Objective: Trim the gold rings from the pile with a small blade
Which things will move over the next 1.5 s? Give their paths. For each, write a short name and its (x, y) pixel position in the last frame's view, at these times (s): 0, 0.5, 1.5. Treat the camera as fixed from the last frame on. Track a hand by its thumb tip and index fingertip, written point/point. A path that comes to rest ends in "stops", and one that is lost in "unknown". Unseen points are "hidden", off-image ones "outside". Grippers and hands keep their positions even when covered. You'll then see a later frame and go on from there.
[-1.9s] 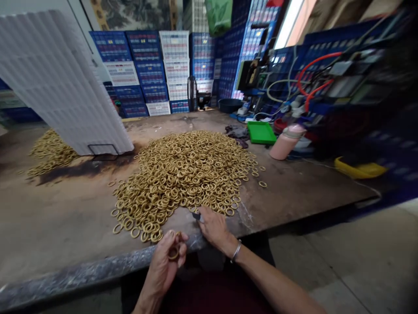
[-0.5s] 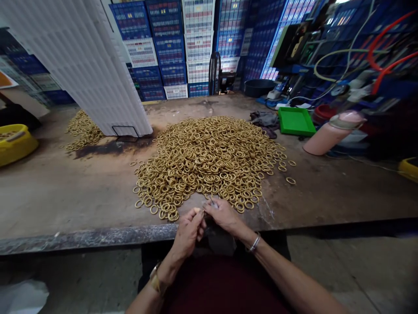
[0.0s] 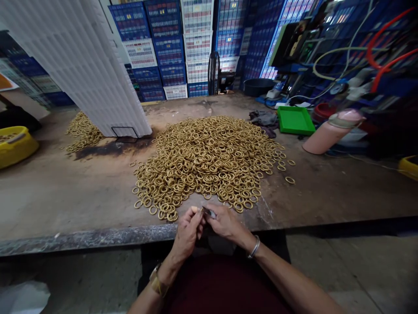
small dark blade: (209, 212) (208, 208) (207, 203)
gold ring: (202, 213) (207, 218) (188, 229)
left hand: (201, 211)/(202, 218) (204, 219)/(204, 227) (192, 213)/(192, 214)
right hand: (208, 215)/(207, 220) (211, 214)/(206, 212) (207, 207)/(209, 202)

